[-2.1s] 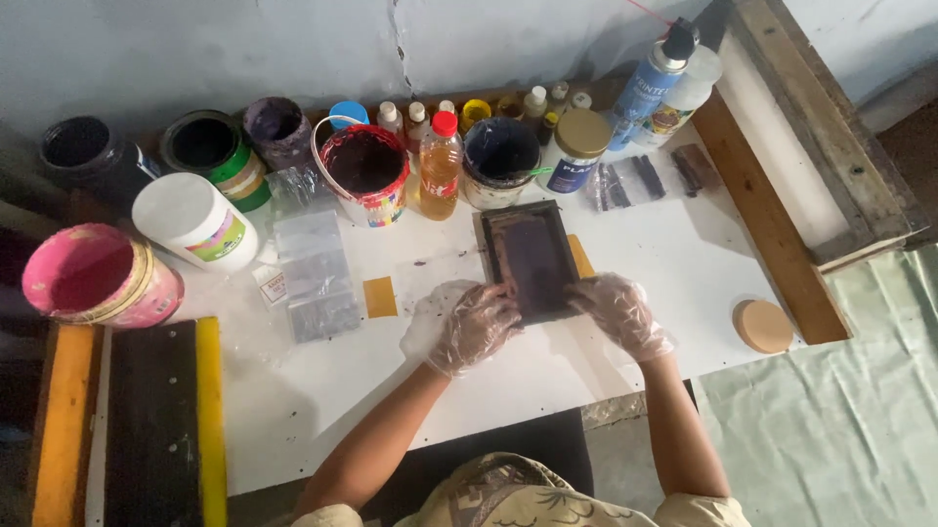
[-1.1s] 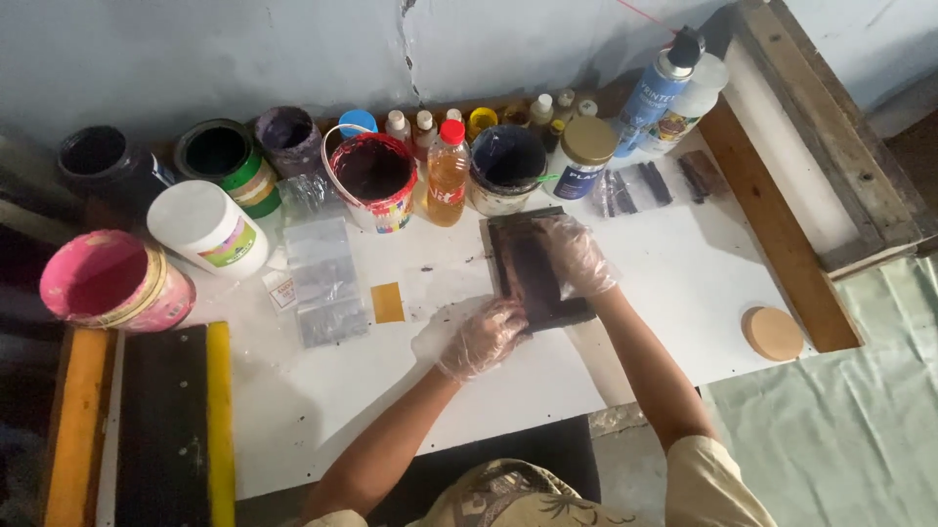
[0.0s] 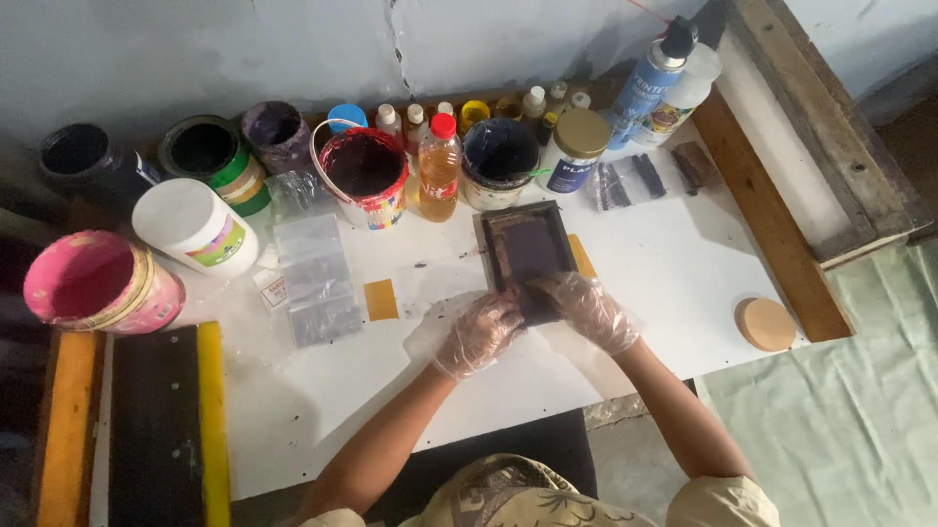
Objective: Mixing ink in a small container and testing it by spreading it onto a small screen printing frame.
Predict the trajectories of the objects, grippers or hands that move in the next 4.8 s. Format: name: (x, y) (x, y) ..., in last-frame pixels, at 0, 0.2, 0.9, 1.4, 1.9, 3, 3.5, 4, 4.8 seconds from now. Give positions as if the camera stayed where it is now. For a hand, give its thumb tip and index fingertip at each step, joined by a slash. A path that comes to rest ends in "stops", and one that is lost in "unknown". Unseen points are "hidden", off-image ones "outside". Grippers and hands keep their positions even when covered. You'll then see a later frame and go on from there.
small ink-stained yellow squeegee: (538, 285) (546, 299) (542, 243) (557, 294) (541, 240) (550, 286) (531, 230) (539, 285) (539, 241)
right hand: (548, 292)/(530, 280) (556, 295)/(541, 287) (536, 250)/(538, 240) (547, 296)/(556, 296) (535, 247)/(540, 251) (548, 292)/(546, 281) (528, 237)/(533, 229) (551, 289)/(546, 283) (541, 249)/(544, 250)

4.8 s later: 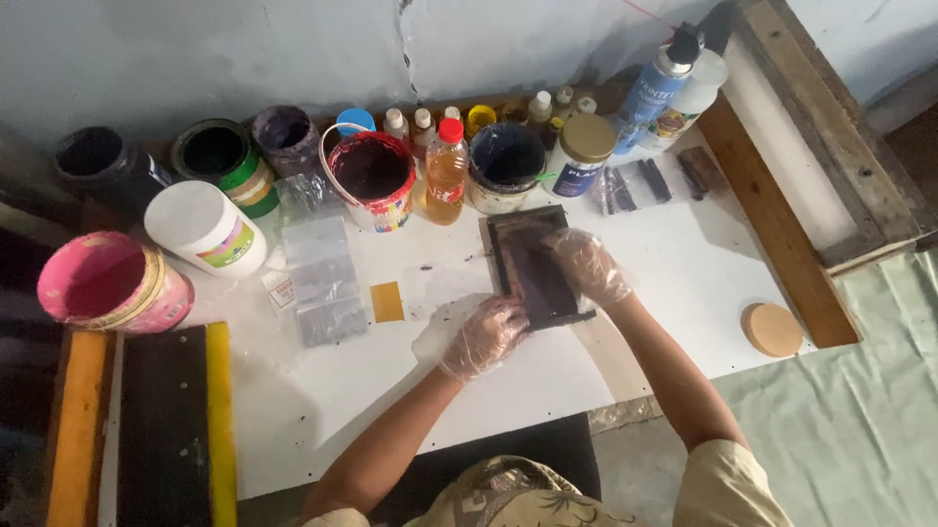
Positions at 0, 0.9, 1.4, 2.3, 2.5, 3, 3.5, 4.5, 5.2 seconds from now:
small dark screen printing frame: (539, 269) (539, 269) (539, 269) (539, 269) (539, 269) (539, 269) (539, 269) (539, 269) (558, 260)
small ink-stained yellow squeegee: (545, 244) (552, 250) (539, 256) (555, 311) (556, 313) (556, 316) (557, 315) (558, 312) (584, 303)
left hand: (527, 331)/(526, 324) (527, 332)/(526, 325) (529, 329)/(527, 325) (527, 336)/(528, 320) (529, 336)/(530, 321) (527, 335)/(526, 325) (526, 336)/(526, 325) (492, 298)/(484, 284) (492, 297)/(484, 283)
right hand: (547, 252)/(550, 253) (542, 260)/(548, 241) (538, 259)/(543, 244) (547, 331)/(556, 325) (563, 325)/(564, 318) (560, 329)/(561, 315) (564, 322)/(565, 311) (568, 284)/(581, 283) (593, 274)/(599, 269)

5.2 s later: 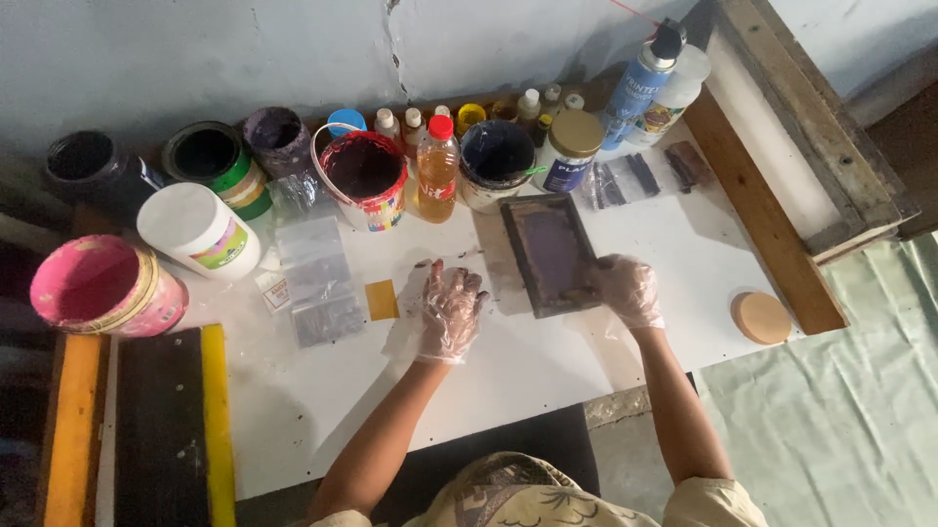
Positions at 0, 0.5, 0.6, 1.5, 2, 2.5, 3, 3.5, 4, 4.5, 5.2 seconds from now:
small dark screen printing frame: (551, 255) (603, 247) (600, 251) (495, 268) (481, 281) (489, 273) stops
small ink-stained yellow squeegee: (577, 296) (619, 296) (615, 299) (516, 312) (496, 328) (508, 317) (507, 317) (506, 317) (508, 316) (510, 316) (516, 276)
left hand: (486, 292)/(479, 278) (486, 290)/(478, 277) (485, 287)/(477, 275) (447, 272)/(430, 277) (451, 286)/(428, 293) (468, 286)/(446, 287) (463, 279)/(446, 281) (467, 281)/(446, 289) (469, 285)/(444, 289) (464, 294)/(439, 270) (470, 334)/(457, 265)
right hand: (586, 267)/(592, 262) (631, 267)/(640, 272) (628, 270)/(638, 274) (528, 283)/(535, 284) (513, 294)/(522, 299) (518, 283)/(525, 290) (520, 282)/(528, 289) (522, 282)/(529, 291) (520, 284)/(530, 288) (505, 327)/(517, 302) (506, 283)/(507, 275)

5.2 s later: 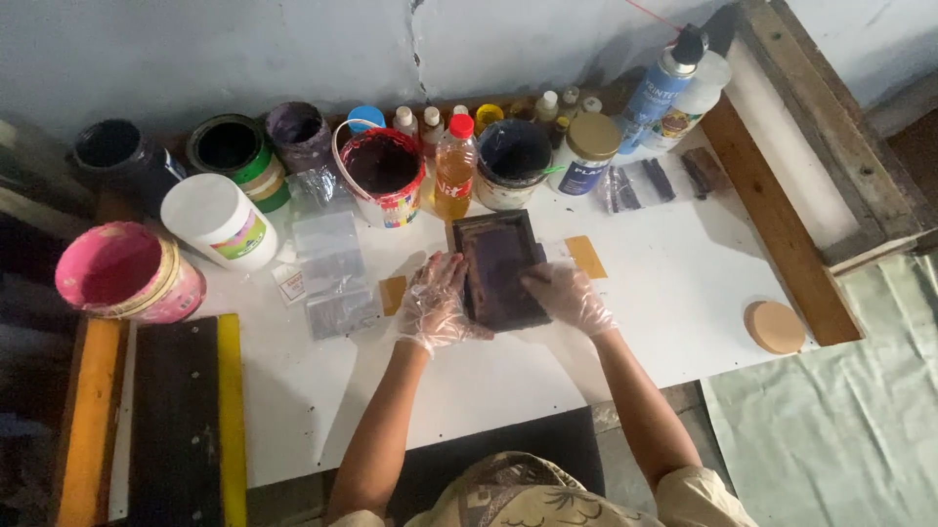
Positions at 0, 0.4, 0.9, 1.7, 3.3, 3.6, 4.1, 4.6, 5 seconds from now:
small ink-stained yellow squeegee: (529, 275) (514, 227) (499, 253) (522, 231) (505, 292) (517, 249) (503, 257) (522, 275) (518, 236)
left hand: (481, 332)/(470, 263) (488, 330)/(471, 259) (489, 325)/(472, 258) (492, 331)/(470, 259) (496, 329)/(466, 259) (489, 326)/(472, 260) (478, 299)/(478, 255) (492, 331)/(472, 259) (468, 291)/(481, 257)
right hand: (519, 282)/(520, 275) (504, 228)/(508, 225) (499, 260)/(513, 259) (510, 239)/(517, 234) (509, 299)/(499, 290) (509, 258)/(508, 243) (515, 253)/(528, 237) (520, 279)/(519, 276) (516, 249)/(517, 238)

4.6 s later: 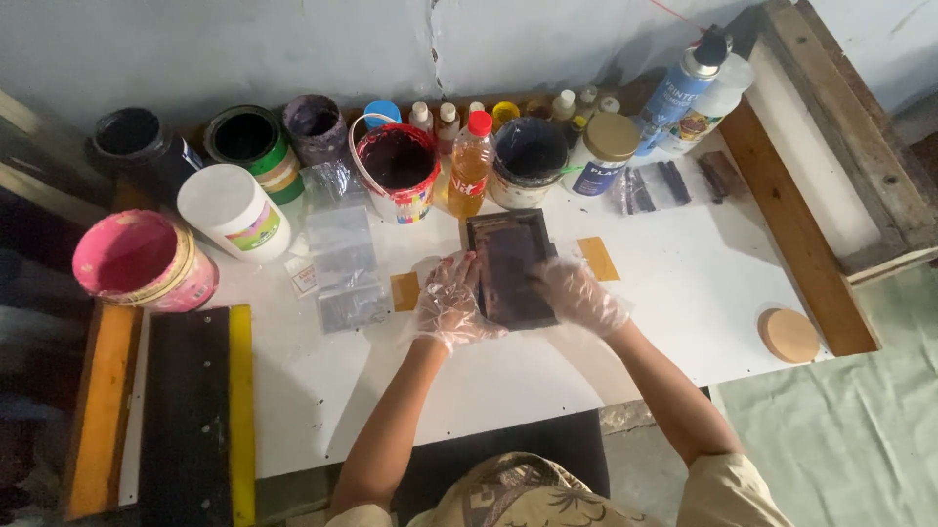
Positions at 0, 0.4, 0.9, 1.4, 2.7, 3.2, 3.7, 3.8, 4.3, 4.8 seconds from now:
small ink-stained yellow squeegee: (533, 275) (531, 236) (542, 305) (534, 254) (525, 236) (522, 233) (522, 290) (523, 303) (528, 312) (527, 312)
left hand: (501, 330)/(484, 258) (479, 290)/(494, 256) (490, 322)/(479, 260) (497, 320)/(487, 261) (471, 288)/(495, 253) (478, 290)/(497, 254) (486, 299)/(487, 255) (495, 317)/(485, 258) (480, 294)/(489, 257) (470, 293)/(496, 260)
right hand: (532, 279)/(531, 276) (529, 249)/(530, 238) (537, 306)/(542, 294) (525, 256)/(528, 257) (513, 247)/(519, 241) (511, 240)/(516, 234) (529, 294)/(528, 284) (533, 307)/(530, 296) (525, 327)/(528, 317) (549, 295)/(554, 288)

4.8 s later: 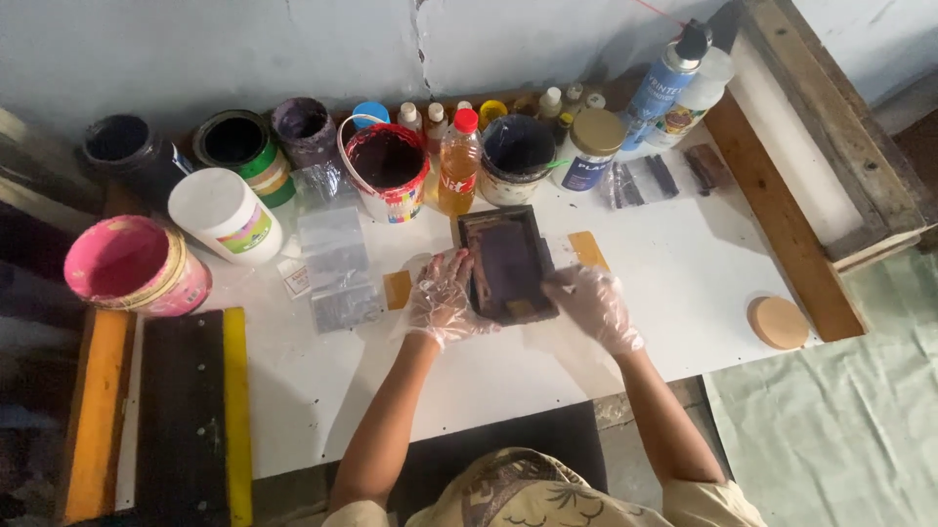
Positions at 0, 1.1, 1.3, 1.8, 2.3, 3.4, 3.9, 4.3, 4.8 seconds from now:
small dark screen printing frame: (506, 266) (507, 268) (507, 269) (515, 268) (551, 258) (468, 277) (457, 273) stops
small ink-stained yellow squeegee: (519, 307) (523, 309) (526, 309) (535, 306) (571, 298) (486, 321) (471, 316) stops
left hand: (462, 290)/(487, 257) (471, 275)/(461, 250) (468, 274)/(459, 250) (461, 273)/(455, 253) (454, 270)/(451, 256) (439, 302)/(424, 319) (437, 298)/(413, 301) (432, 302)/(414, 312) (433, 301)/(410, 315)
right hand: (539, 290)/(545, 282) (543, 279)/(555, 284) (542, 286)/(552, 288) (546, 279)/(553, 278) (582, 269)/(588, 272) (501, 294)/(512, 290) (487, 290)/(503, 293) stops

